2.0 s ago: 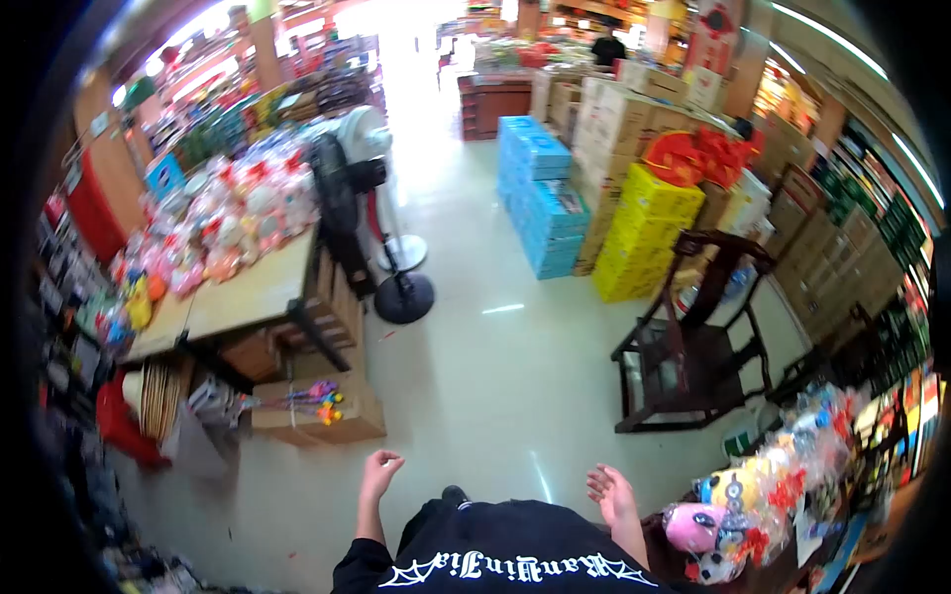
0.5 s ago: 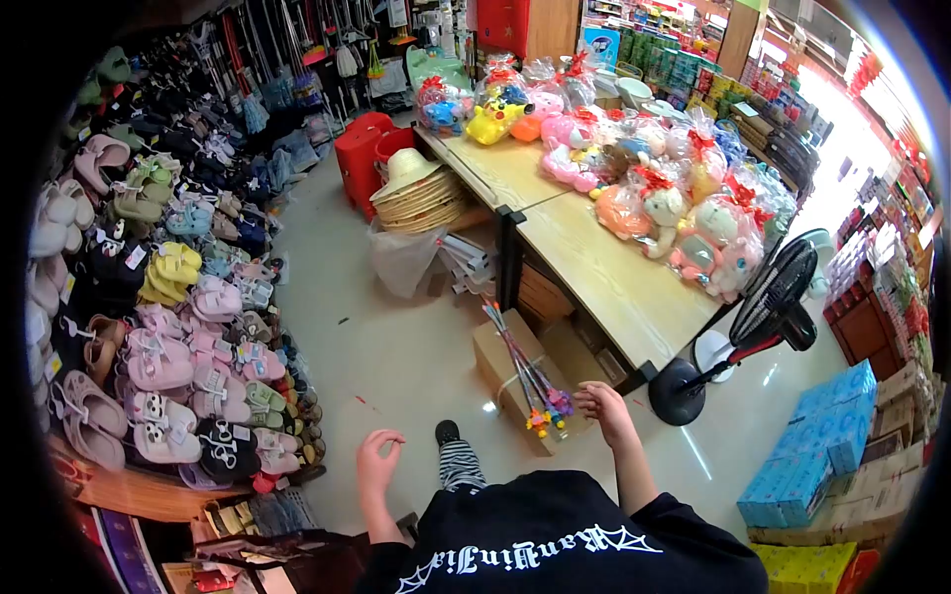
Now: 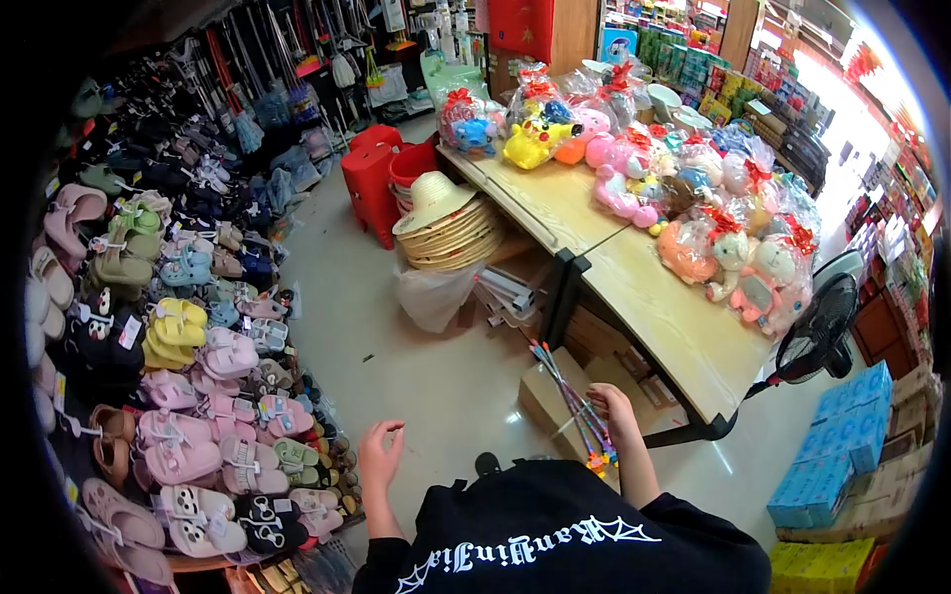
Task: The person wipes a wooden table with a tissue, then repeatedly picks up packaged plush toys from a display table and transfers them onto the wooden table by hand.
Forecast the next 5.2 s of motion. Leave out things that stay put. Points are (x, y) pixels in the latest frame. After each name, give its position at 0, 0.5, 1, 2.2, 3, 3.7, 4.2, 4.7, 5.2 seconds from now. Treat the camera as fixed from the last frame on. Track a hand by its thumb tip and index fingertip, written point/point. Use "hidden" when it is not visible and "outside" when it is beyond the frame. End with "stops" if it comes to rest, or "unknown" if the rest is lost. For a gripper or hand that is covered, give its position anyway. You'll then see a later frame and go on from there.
wrapped yellow Pikachu plush with blue cap: (536, 137) (536, 137) (536, 137) (543, 142) (535, 353) (473, 531) outside outside outside
left hand: (399, 432)/(398, 426) (398, 337)/(398, 329) (443, 227)/(443, 218) (521, 146)/(523, 134) (519, 306)/(536, 303) (474, 487)/(495, 504) (590, 565)/(600, 573) (602, 579)/(594, 571) outside
right hand: (599, 388)/(591, 386) (536, 293)/(533, 294) (552, 213)/(551, 216) (542, 147)/(542, 156) (484, 374)/(497, 392) (401, 525)/(405, 539) outside outside outside

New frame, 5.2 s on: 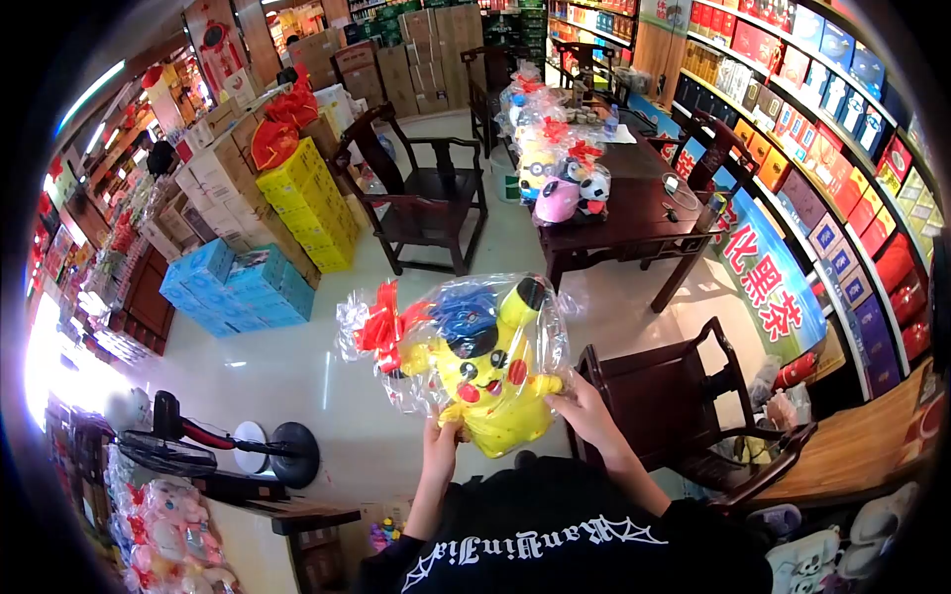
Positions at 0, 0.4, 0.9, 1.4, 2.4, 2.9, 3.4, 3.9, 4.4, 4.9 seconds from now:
wrapped yellow Pikachu plush with blue cap: (484, 368) (559, 328) (560, 234) (544, 228) (577, 213) (577, 209) (586, 201) (643, 188) (609, 135) (592, 134)
wrapped pink, black and white plush with red bow: (569, 195) (569, 195) (569, 195) (569, 195) (569, 195) (569, 195) (583, 183) (642, 167) (600, 108) (577, 110)
left hand: (457, 419)/(454, 403) (519, 363)/(521, 355) (519, 249)/(524, 255) (520, 247)/(519, 241) (558, 222)/(556, 225) (532, 223)/(533, 229) unknown
right hand: (548, 399)/(547, 374) (598, 362)/(595, 350) (585, 275)/(584, 271) (578, 236)/(577, 230) (606, 217)/(604, 219) (618, 190)/(609, 197) (609, 182)/(596, 184) (655, 171)/(645, 173) (632, 122)/(624, 123) (605, 117)/(598, 116)

